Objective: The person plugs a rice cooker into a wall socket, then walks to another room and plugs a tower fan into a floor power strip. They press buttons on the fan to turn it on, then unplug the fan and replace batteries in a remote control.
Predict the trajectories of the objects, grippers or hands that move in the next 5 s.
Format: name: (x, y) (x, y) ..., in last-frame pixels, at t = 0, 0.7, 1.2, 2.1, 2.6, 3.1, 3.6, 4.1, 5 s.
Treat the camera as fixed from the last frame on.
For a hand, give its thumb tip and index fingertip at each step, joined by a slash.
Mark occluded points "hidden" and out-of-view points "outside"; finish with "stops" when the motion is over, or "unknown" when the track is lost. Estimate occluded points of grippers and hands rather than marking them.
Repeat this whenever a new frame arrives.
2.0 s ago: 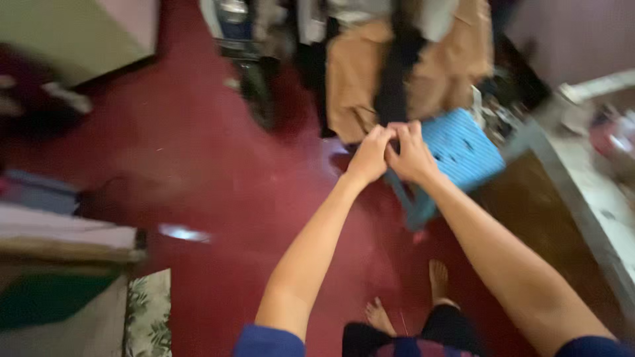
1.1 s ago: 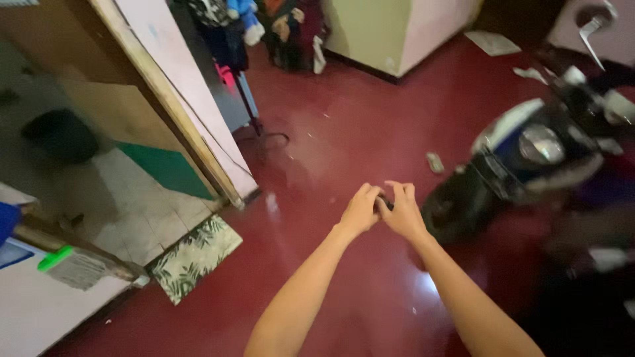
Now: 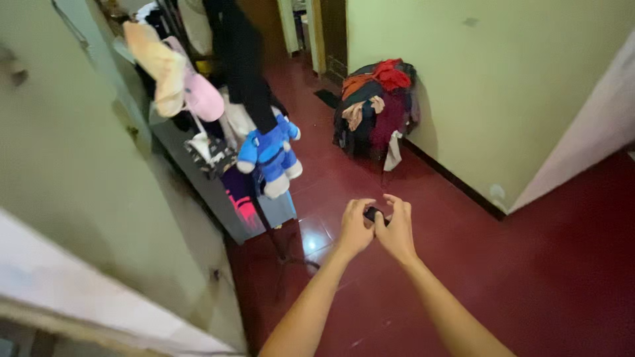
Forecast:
black wristwatch: (373, 214) (346, 81) (320, 43) (286, 19) (281, 10) outside outside outside outside
left hand: (375, 220)/(372, 202) (350, 81)/(346, 72) (322, 45)/(318, 37) (286, 18)/(284, 13) (281, 9)/(280, 4) outside outside outside outside
right hand: (378, 216)/(387, 196) (351, 81)/(358, 68) (324, 43)/(327, 34) (287, 18)/(290, 14) (282, 9)/(287, 8) outside outside outside outside

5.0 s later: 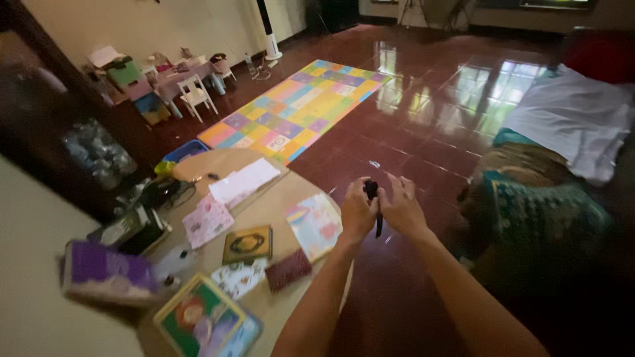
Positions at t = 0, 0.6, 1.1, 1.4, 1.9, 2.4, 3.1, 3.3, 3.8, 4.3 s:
black wristwatch: (371, 189) (361, 93) (337, 54) (324, 42) (305, 24) (288, 12) (257, 4) (244, 6) (209, 11) (183, 21)
left hand: (376, 195)/(368, 180) (365, 98)/(358, 87) (340, 59)/(335, 52) (326, 48)/(322, 42) (307, 26)/(303, 20) (290, 16)/(287, 9) (258, 10)/(255, 6) (245, 13)/(242, 9) (212, 19)/(206, 16) (186, 27)/(184, 28)
right hand: (382, 191)/(393, 177) (367, 95)/(370, 87) (342, 57)/(344, 52) (328, 46)/(330, 42) (308, 27)/(310, 24) (291, 15)/(293, 13) (259, 6)/(257, 0) (245, 9)/(243, 2) (210, 15)/(209, 12) (185, 24)/(182, 21)

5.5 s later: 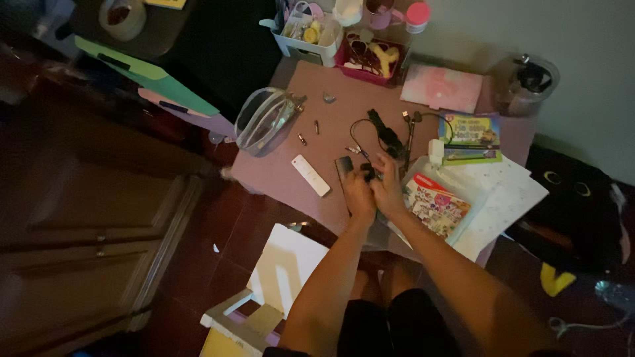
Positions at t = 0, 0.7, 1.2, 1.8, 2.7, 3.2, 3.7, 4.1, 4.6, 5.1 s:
black wristwatch: (369, 173) (372, 194) (372, 194) (372, 194) hidden hidden hidden hidden hidden hidden
left hand: (365, 180)/(364, 171) (532, 195)/(543, 166) outside unknown
right hand: (375, 183)/(378, 156) (553, 195)/(586, 170) outside unknown

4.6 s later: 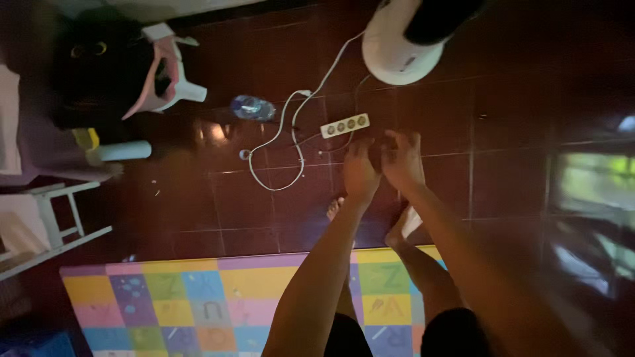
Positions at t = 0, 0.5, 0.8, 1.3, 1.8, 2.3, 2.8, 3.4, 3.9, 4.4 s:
white power strip: (345, 126) (345, 126) (345, 126) (344, 122) (389, 117) (435, 121) (441, 118) (410, 119) (376, 111) (366, 110)
black plug with cord: (483, 117) (483, 117) (483, 117) (483, 117) (483, 117) (487, 119) (481, 112) (439, 116) (405, 108) (391, 109)
left hand: (378, 154)/(370, 139) (381, 153)/(378, 131) (356, 140)/(351, 113) (357, 121)/(352, 106) (403, 112)/(406, 99) (449, 128)/(454, 107) (454, 125)/(459, 107) (424, 122)/(424, 100) (390, 114)/(395, 96) (378, 114)/(381, 95)
right hand: (383, 149)/(390, 132) (407, 143)/(415, 128) (421, 126)/(430, 114) (416, 111)/(424, 102) (418, 117)/(424, 105) (478, 126)/(487, 112) (479, 115)/(485, 109) (441, 117)/(444, 109) (410, 109)/(411, 99) (395, 109)/(398, 103)

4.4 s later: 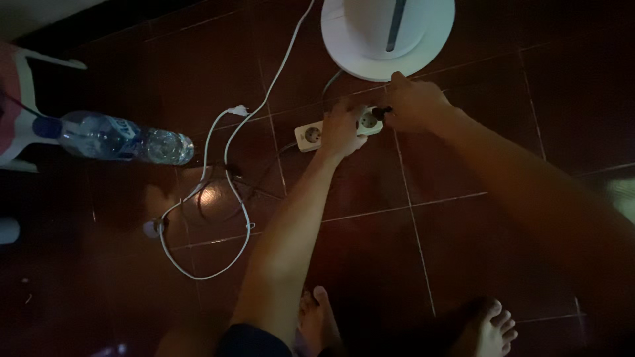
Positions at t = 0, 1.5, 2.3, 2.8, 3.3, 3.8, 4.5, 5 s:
black plug with cord: (379, 113) (367, 119) (378, 119) stops
left hand: (363, 136)/(363, 104) (363, 134)/(355, 102) (489, 34)/outside unknown
right hand: (388, 118)/(392, 108) (379, 123)/(380, 108) (545, 32)/outside unknown

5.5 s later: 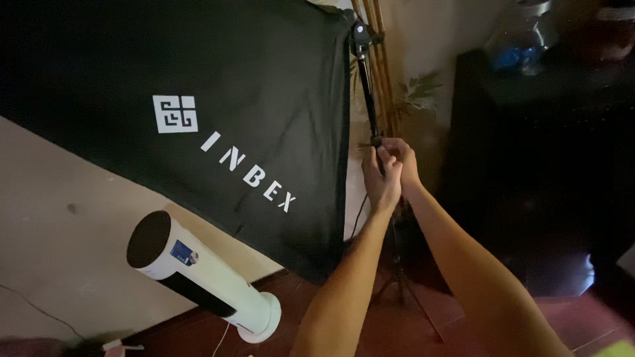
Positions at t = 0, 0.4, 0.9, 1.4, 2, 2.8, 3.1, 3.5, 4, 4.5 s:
black softbox light on tripod: (258, 129) (256, 130) (254, 131) (256, 131) (314, 176) (425, 294) (425, 294) (425, 294) (425, 294) hidden
left hand: (398, 158)/(373, 145) (392, 158)/(368, 149) (391, 157)/(370, 149) (394, 176)/(373, 163) (358, 289)/(350, 262) outside/(157, 344) (166, 353)/(150, 342) outside/(148, 356) outside outside
right hand: (381, 148)/(383, 142) (378, 151)/(385, 145) (381, 150)/(395, 145) (384, 161)/(396, 148) (349, 254)/(361, 244) (166, 352)/(172, 322) (155, 345)/(160, 320) (151, 352)/(155, 328) outside/(175, 345) outside/(220, 356)

